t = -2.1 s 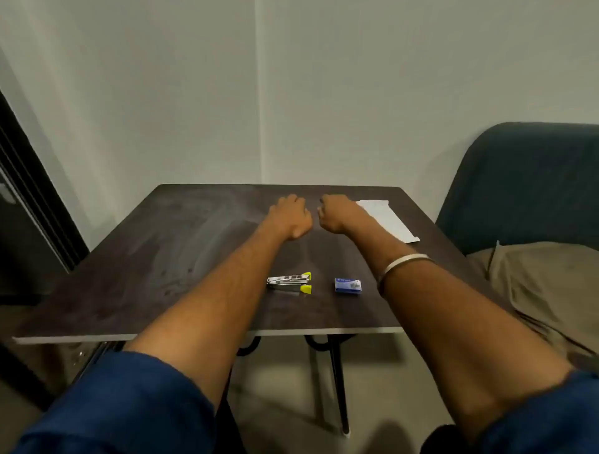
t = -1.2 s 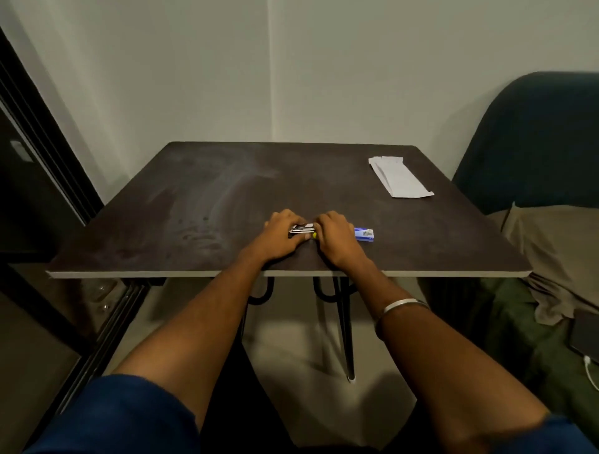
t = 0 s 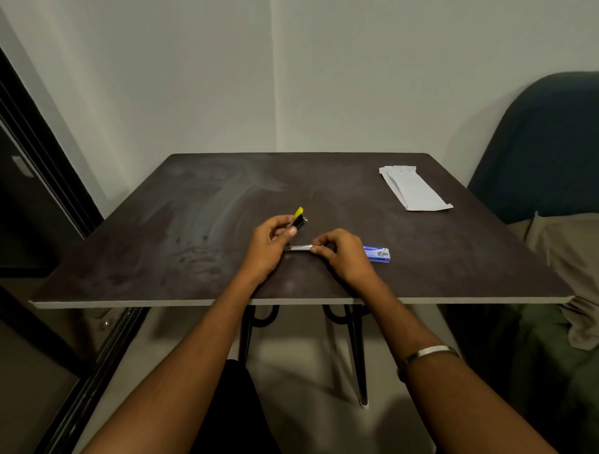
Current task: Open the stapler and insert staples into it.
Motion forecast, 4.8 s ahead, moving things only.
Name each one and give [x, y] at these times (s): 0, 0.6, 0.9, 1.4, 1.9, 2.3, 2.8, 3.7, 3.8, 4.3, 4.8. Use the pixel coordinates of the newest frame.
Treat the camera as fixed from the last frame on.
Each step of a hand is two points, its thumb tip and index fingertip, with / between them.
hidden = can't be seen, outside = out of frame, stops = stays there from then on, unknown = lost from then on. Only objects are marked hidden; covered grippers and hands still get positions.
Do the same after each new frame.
metal stapler with yellow tips: [296, 236] [293, 237] [295, 237] [295, 237] [296, 237] [292, 240] [284, 248] [284, 250] stops
left hand: [294, 230]/[295, 219] [292, 235]/[295, 221] [294, 236]/[297, 222] [292, 237]/[296, 223] [295, 235]/[298, 223] [287, 231]/[288, 220] [266, 237]/[265, 225] [277, 255]/[274, 242] [279, 254]/[277, 242] [284, 251]/[288, 243] [287, 251]/[287, 243]
right hand: [313, 247]/[314, 246] [301, 231]/[301, 220] [301, 230]/[301, 222] [304, 232]/[304, 227] [304, 232]/[305, 229] [311, 238]/[312, 234] [320, 251]/[321, 250] [323, 248]/[318, 247] [322, 249]/[318, 247] [315, 251]/[308, 241] [306, 250]/[282, 238]

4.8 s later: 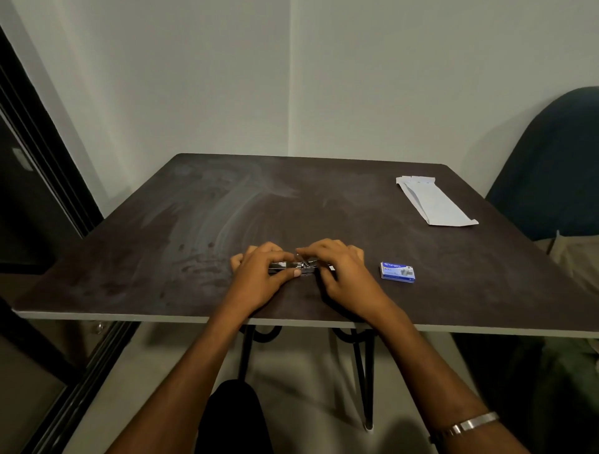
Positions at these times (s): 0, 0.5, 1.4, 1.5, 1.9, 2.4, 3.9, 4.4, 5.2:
metal stapler with yellow tips: [299, 268] [311, 267] [309, 267] stops
left hand: [301, 266]/[300, 256] [301, 265]/[304, 256] [301, 264]/[304, 256] [301, 264]/[304, 256] [301, 265]/[304, 256] [301, 264]/[304, 257] [326, 263]/[333, 253] [392, 282]/[389, 255] [398, 277]/[397, 255]
right hand: [323, 266]/[297, 251] [376, 267]/[352, 260] [351, 266]/[332, 264] [353, 261]/[333, 261] [333, 261]/[317, 261] [335, 257]/[331, 263] [392, 283]/[392, 278] [409, 283]/[416, 271] [409, 282]/[413, 274]

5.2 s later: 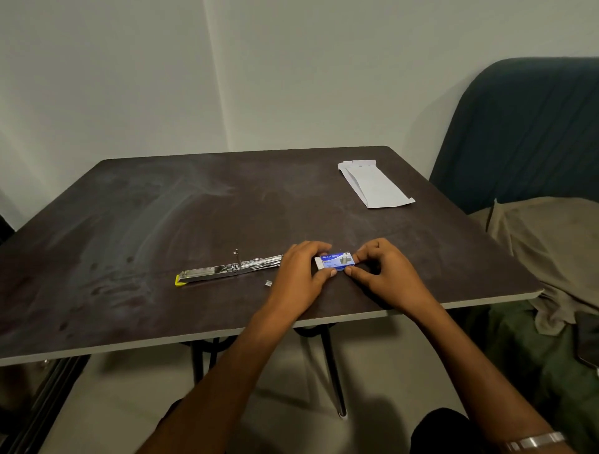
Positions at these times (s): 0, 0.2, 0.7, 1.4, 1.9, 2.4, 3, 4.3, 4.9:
left hand: [333, 267]/[330, 244] [334, 268]/[330, 244] [329, 268]/[329, 247] [327, 270]/[326, 250] [326, 270]/[322, 253] stops
right hand: [346, 270]/[350, 261] [347, 269]/[350, 244] [359, 265]/[350, 247] [330, 256]/[329, 252] [329, 255]/[327, 252] [331, 257]/[329, 256] [326, 255]/[322, 252] [329, 256]/[327, 256] [325, 260]/[328, 256]

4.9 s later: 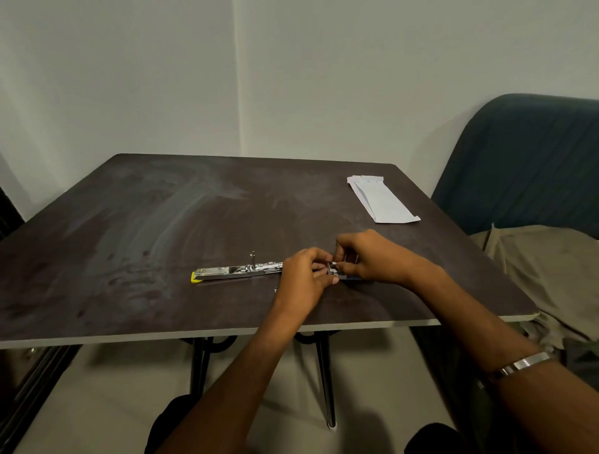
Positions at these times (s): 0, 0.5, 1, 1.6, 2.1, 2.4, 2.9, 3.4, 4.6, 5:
blue staple box: [343, 273] [355, 272] [333, 273] stops
strip of staples: hidden [344, 247] [302, 251] [269, 264] [270, 264] [269, 264] [270, 265] [262, 266] stops
left hand: [334, 277]/[330, 260] [340, 279]/[335, 252] [280, 273]/[286, 259] [248, 267]/[245, 249] [257, 272]/[254, 258] stops
right hand: [336, 268]/[340, 265] [346, 250]/[339, 241] [303, 255]/[300, 247] [270, 267]/[269, 262] [276, 266]/[271, 261] [278, 267]/[272, 261] [277, 271]/[273, 261] [282, 270]/[270, 263] [292, 269]/[281, 257] [288, 273]/[271, 265]

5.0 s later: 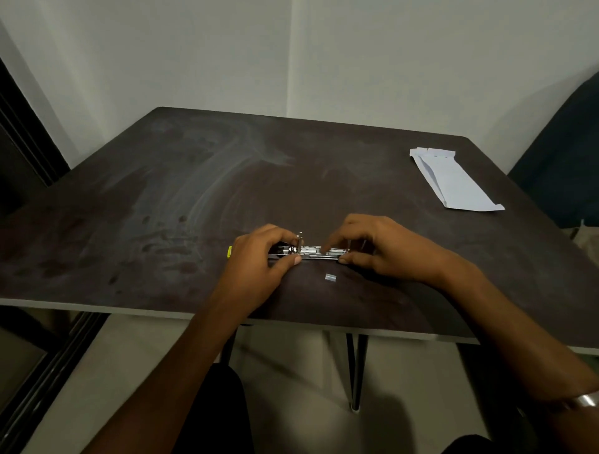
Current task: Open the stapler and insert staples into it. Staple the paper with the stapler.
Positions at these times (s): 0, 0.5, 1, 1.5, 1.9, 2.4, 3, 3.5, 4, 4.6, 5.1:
metal stapler with yellow tips: [299, 252] [299, 253] [299, 252] [302, 252] [302, 253] [303, 253] [306, 252] [311, 252] [314, 253] [298, 252] [297, 252]
left hand: [298, 254]/[299, 241] [299, 254]/[300, 242] [299, 254]/[300, 242] [298, 255]/[301, 244] [299, 257]/[303, 245] [300, 256]/[302, 238] [302, 253]/[313, 230] [300, 251]/[318, 231] [313, 245]/[320, 234] [277, 235]/[292, 228] [275, 263]/[273, 245]
right hand: [340, 260]/[321, 248] [341, 260]/[326, 252] [344, 258]/[334, 246] [343, 259]/[332, 252] [343, 260]/[321, 248] [345, 258]/[328, 251] [347, 257]/[347, 252] [349, 259]/[343, 237] [350, 258]/[343, 246] [350, 257]/[342, 248] [348, 256]/[350, 248]

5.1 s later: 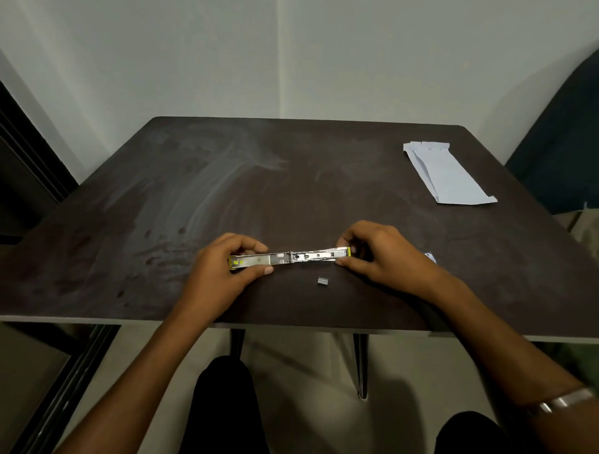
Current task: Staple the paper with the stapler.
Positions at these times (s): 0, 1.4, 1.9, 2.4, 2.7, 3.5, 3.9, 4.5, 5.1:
metal stapler with yellow tips: [290, 257] [314, 235] [315, 239] [327, 219] [402, 192] [486, 223] [484, 219] [485, 217] [464, 209]
folded white paper: [446, 174] [446, 174] [446, 174] [446, 174] [446, 174] [446, 174] [448, 171] [441, 172] [429, 173]
left hand: [270, 270]/[266, 252] [322, 265]/[301, 255] [312, 261]/[302, 259] [334, 246]/[323, 234] [388, 226]/[395, 212] [448, 206]/[437, 196] [449, 197]/[450, 197] [452, 196]/[426, 193] [426, 195]/[414, 182]
right hand: [339, 259]/[341, 251] [295, 253]/[307, 211] [301, 250]/[306, 230] [310, 232]/[320, 200] [383, 196]/[393, 179] [492, 187]/[476, 214] [492, 183]/[476, 212] [495, 182]/[477, 210] [455, 202]/[473, 196]

